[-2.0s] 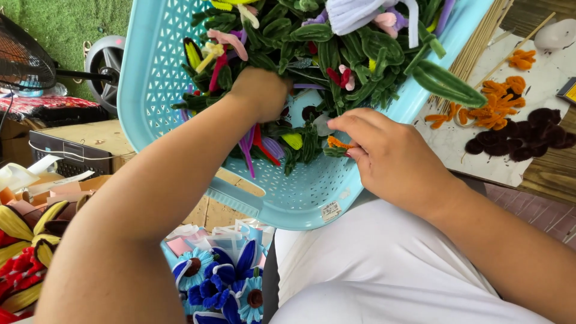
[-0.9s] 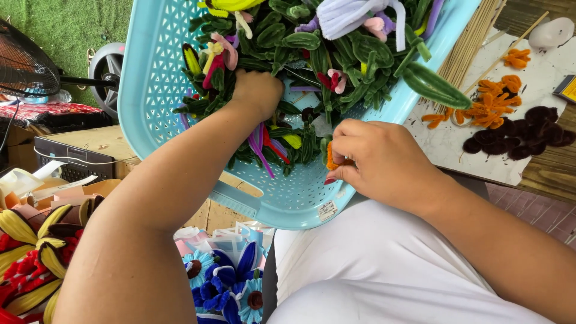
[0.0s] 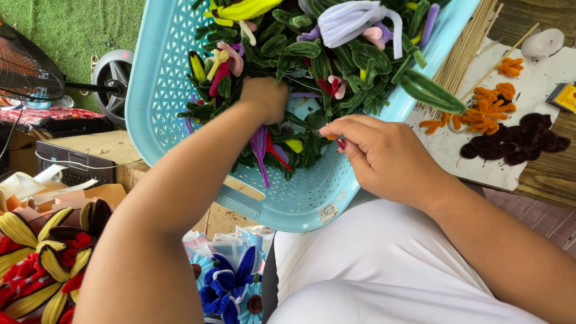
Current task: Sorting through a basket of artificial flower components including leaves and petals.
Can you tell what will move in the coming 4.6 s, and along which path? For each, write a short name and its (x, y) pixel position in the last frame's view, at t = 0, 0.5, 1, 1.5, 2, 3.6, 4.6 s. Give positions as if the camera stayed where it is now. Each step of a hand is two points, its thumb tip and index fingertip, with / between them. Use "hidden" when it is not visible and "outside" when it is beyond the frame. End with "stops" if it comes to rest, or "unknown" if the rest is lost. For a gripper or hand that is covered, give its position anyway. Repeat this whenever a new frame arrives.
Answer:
folded orange pipe cleaner petals: (334, 138) (334, 148) (338, 142) (346, 135) (411, 175) (445, 149) (445, 149)
orange pipe cleaner strand: hidden hidden hidden hidden hidden (266, 103) (211, 74)
small green pipe cleaner leaf: (314, 141) (308, 132) (293, 148) (294, 143) hidden hidden hidden
white pipe cleaner piece: hidden (294, 172) (313, 159) (302, 146) stops
left hand: (275, 111)/(275, 108) (298, 160)/(295, 152) (298, 162)/(287, 149) (274, 179)/(284, 125) (299, 119)/(300, 102) (269, 95)/(268, 99) (148, 41)/(156, 36)
right hand: (351, 143)/(323, 133) (305, 158)/(318, 167) (323, 143)/(333, 132) (339, 127)/(331, 114) (400, 155)/(389, 161) (512, 58)/(514, 29) unknown

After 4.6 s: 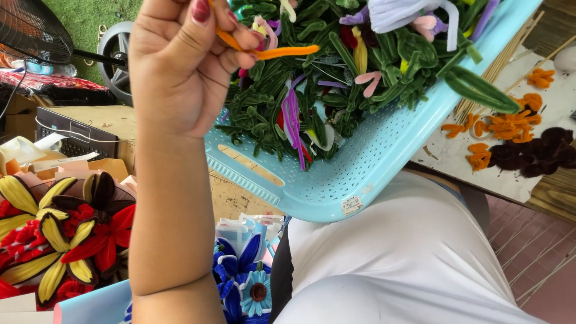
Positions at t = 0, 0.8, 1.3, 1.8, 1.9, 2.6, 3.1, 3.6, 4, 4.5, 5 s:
orange pipe cleaner strand: (265, 53) (403, 97) (401, 103) (373, 92) (376, 99) (378, 114) (382, 124) (378, 127) (371, 136) (364, 149) (361, 138)
left hand: (208, 9)/(217, 5) (330, 101)/(326, 91) (350, 92)/(359, 79) (357, 118)/(370, 117) (358, 127)/(374, 117) (361, 143)/(369, 117) (364, 142)/(365, 139) (331, 114)/(359, 110) (358, 160)/(359, 162) (370, 135)/(363, 138) (361, 122)/(357, 133)

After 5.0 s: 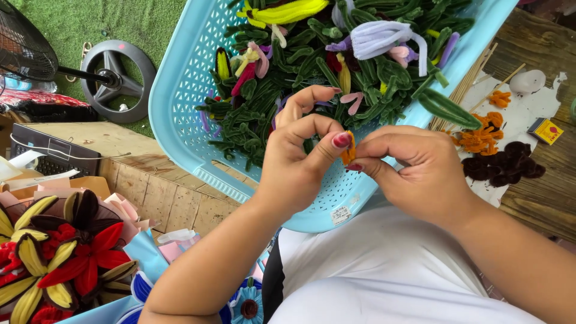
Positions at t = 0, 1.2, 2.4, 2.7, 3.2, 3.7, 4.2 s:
orange pipe cleaner strand: (348, 150) (348, 167) (494, 149) hidden hidden hidden hidden
pile of green pipe cleaner leaves and petals: (328, 59) (328, 59) (328, 59) (328, 59) (327, 67) (314, 57) (304, 62)
left hand: (348, 136)/(345, 146) (341, 167)/(346, 152) (284, 106)/(279, 88) (288, 96)/(291, 80) (277, 133)/(285, 125) (268, 149)/(274, 148) (313, 148)/(339, 144)
right hand: (353, 160)/(354, 161) (362, 175)/(368, 182) (493, 171)/(500, 165) (497, 138)/(513, 146) (326, 136)/(325, 130) (380, 85)/(360, 78) (390, 53)/(368, 65)

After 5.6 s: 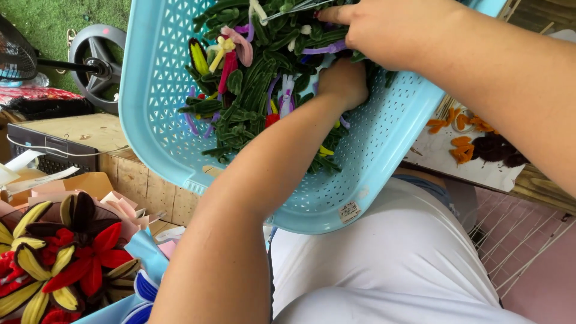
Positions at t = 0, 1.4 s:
left hand: (352, 89)/(357, 84) (334, 101)/(339, 102)
right hand: (384, 35)/(370, 47) (385, 45)/(358, 51)

